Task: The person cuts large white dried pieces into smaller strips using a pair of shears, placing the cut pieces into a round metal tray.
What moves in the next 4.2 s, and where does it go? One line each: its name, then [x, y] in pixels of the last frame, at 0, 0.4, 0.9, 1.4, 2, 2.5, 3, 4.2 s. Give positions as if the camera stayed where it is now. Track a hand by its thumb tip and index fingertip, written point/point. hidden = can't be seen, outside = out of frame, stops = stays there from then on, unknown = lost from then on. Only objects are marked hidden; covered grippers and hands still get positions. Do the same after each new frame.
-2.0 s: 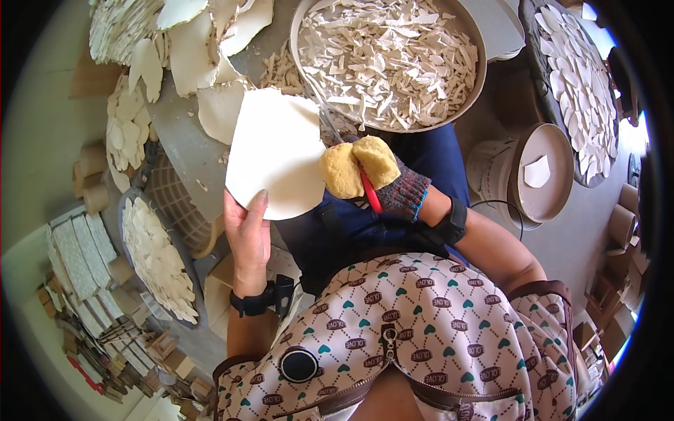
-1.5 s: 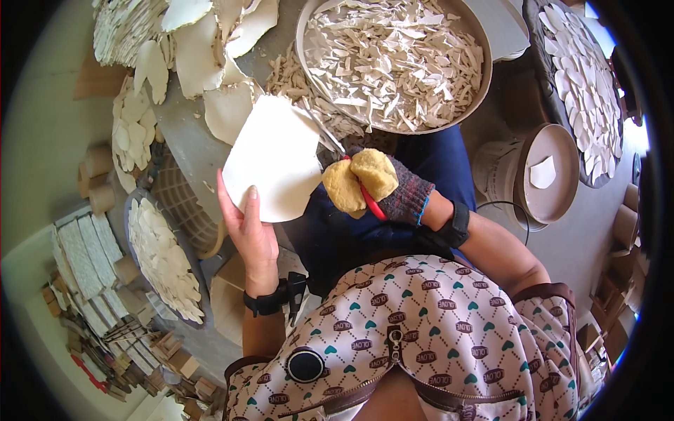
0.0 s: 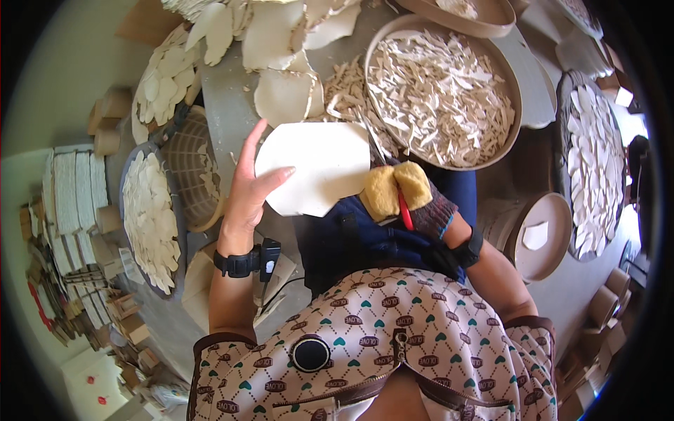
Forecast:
red-handled shears with yellow padding: [388, 171] [394, 193] [371, 202] [371, 201] [366, 206] [366, 199] [369, 201] [377, 189]
large white dried slice: [314, 166] [207, 123] hidden hidden hidden hidden hidden hidden
rounded white dried slice: [282, 97] [282, 97] [283, 98] [262, 123] [298, 122] [282, 113] [301, 110] [313, 126]
left hand: [291, 171]/[272, 128] [184, 148]/[183, 135] [293, 117]/[249, 101] [252, 139]/[248, 129] [264, 134]/[252, 124] [278, 150]/[265, 130] [265, 141]/[282, 126] [294, 152]/[305, 145]
right hand: [392, 175]/[378, 178] [391, 228]/[389, 208] [373, 230]/[371, 208] [375, 230]/[371, 210] [365, 220]/[363, 214] [370, 224]/[369, 206] [370, 217]/[370, 213] [375, 209]/[376, 195]

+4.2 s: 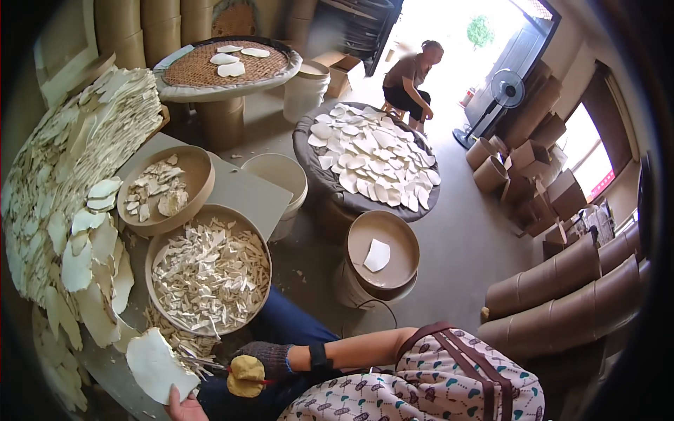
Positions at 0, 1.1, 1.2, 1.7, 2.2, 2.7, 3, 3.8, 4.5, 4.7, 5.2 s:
red-handled shears with yellow padding: [231, 370] [216, 351] [214, 353] [211, 365] [212, 365] [202, 363] [202, 368] [206, 369] [210, 368] [211, 369] [209, 357]
rounded white dried slice: [160, 366] [172, 373] [171, 374] [155, 377] [159, 376] [163, 380] [151, 379] [160, 383] [172, 388] [171, 389] [172, 375]
left hand: [169, 388]/[172, 378] [185, 392]/[160, 382] [185, 393]/[160, 383] [167, 390]/[137, 392] [169, 392]/[136, 382] [171, 395]/[134, 380] [158, 395]/[133, 393] [161, 392]/[135, 380] [168, 396]/[145, 376] [167, 396]/[144, 375] [183, 397]/[159, 387]
right hand: [242, 382]/[235, 373] [228, 375]/[215, 369] [227, 373]/[213, 369] [225, 387]/[219, 382] [230, 389]/[216, 380] [213, 382]/[205, 379] [222, 395]/[205, 386] [228, 395]/[213, 386] [218, 383]/[217, 385] [221, 385]/[218, 384] [229, 384]/[215, 374]

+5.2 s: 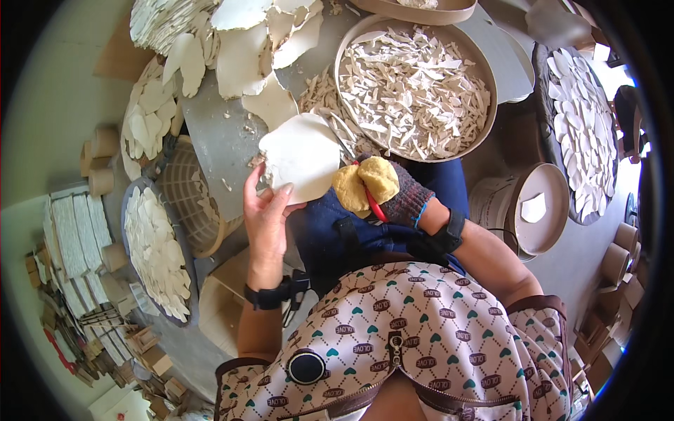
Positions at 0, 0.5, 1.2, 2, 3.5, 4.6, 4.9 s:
red-handled shears with yellow padding: [356, 163] [354, 161] [351, 174] [353, 177] [350, 191] [345, 194] [338, 190]
rounded white dried slice: [300, 158] [291, 154] [279, 153] [293, 171] [277, 159] [269, 158] [261, 159]
left hand: [293, 188]/[269, 162] [281, 172]/[252, 148] [276, 172]/[240, 150] [283, 186]/[254, 150] [269, 166]/[249, 141] [267, 171]/[272, 171] [261, 167]/[259, 154]
right hand: [353, 203]/[348, 183] [350, 201]/[344, 186] [352, 202]/[345, 191] [351, 209]/[346, 197] [352, 231]/[347, 212] [351, 209]/[338, 211] [359, 204]/[341, 198]

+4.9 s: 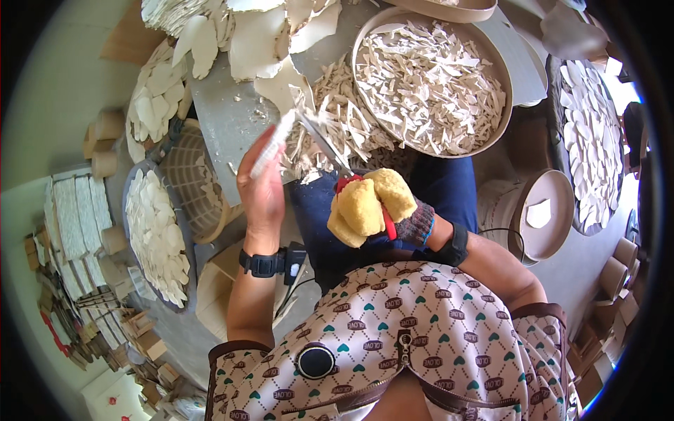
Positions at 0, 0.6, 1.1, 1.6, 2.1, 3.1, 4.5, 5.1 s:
red-handled shears with yellow padding: [351, 179] [367, 180] [369, 180] [378, 181] [372, 191] [392, 169] [429, 166] [410, 171]
rounded white dried slice: [273, 143] [293, 136] [292, 138] [122, 101] hidden hidden hidden hidden
oblong irregular white dried slice: [282, 86] [282, 86] [282, 86] [282, 86] [283, 89] [279, 135] [442, 103] [393, 113]
left hand: [272, 151]/[271, 137] [282, 151]/[254, 126] [283, 155]/[256, 125] [174, 128]/[179, 118] [295, 93]/[257, 91] [258, 167]/[261, 148] [378, 125]/[352, 93] [354, 141]/[332, 111]
right hand: [371, 195]/[353, 188] [367, 210]/[362, 199] [375, 205]/[367, 195] [379, 207]/[372, 192] [377, 214]/[369, 196] [400, 182]/[386, 178] [415, 193]/[408, 183] [406, 193]/[391, 189]

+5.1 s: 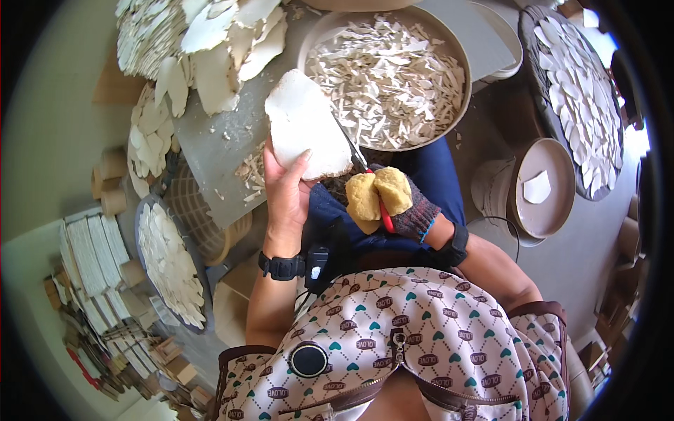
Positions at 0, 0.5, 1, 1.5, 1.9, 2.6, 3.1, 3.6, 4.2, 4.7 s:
red-handled shears with yellow padding: [369, 172] [323, 196] [312, 197] [336, 176] [348, 161] [331, 182] [329, 182] [323, 187] [323, 192] [327, 197]
oblong irregular white dried slice: [307, 125] [213, 183] [220, 188] [231, 167] [278, 181] [248, 178] [245, 185] [223, 187] [222, 183] [221, 175]
left hand: [308, 153]/[287, 129] [222, 172]/[224, 164] [229, 175]/[229, 169] [240, 191]/[236, 176] [278, 206]/[266, 185] [243, 189]/[220, 170] [244, 195]/[223, 174] [229, 192]/[212, 164] [241, 174]/[227, 163] [241, 175]/[235, 157]
right hand: [367, 194]/[353, 193] [351, 193]/[325, 197] [325, 209]/[307, 210] [335, 192]/[326, 197] [340, 191]/[330, 174] [330, 208]/[323, 206] [327, 202]/[318, 204] [342, 194]/[322, 193] [331, 214]/[322, 207] [338, 223]/[331, 208]

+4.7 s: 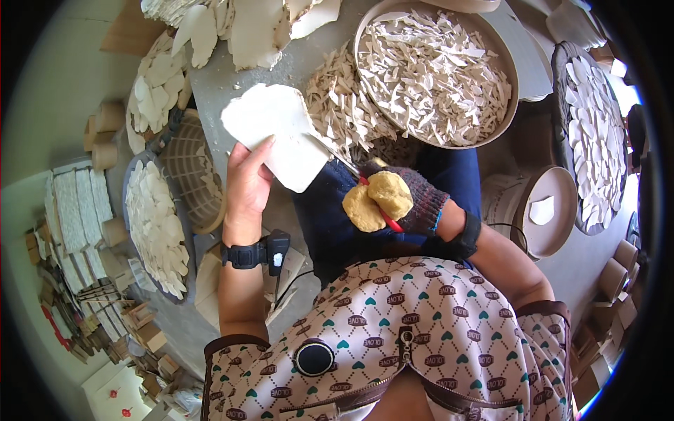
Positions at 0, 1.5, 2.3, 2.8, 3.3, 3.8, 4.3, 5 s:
red-handled shears with yellow padding: [362, 180] [369, 169] [365, 156] [370, 163] [370, 170] [372, 178] [376, 178] [383, 195]
oblong irregular white dried slice: [276, 133] [283, 130] [300, 146] [310, 153] [309, 163] [315, 174] [318, 180] [285, 215]
left hand: [272, 140]/[266, 119] [277, 153]/[271, 137] [291, 150]/[264, 120] [296, 154]/[282, 119] [298, 162]/[289, 124] [303, 174]/[300, 136] [308, 179]/[310, 144] [289, 211]/[305, 164]
right hand: [371, 209]/[364, 193] [376, 181]/[361, 188] [359, 195]/[354, 177] [368, 190]/[359, 181] [370, 199]/[363, 188] [372, 207]/[365, 197] [379, 197]/[369, 194] [399, 218]/[392, 199]

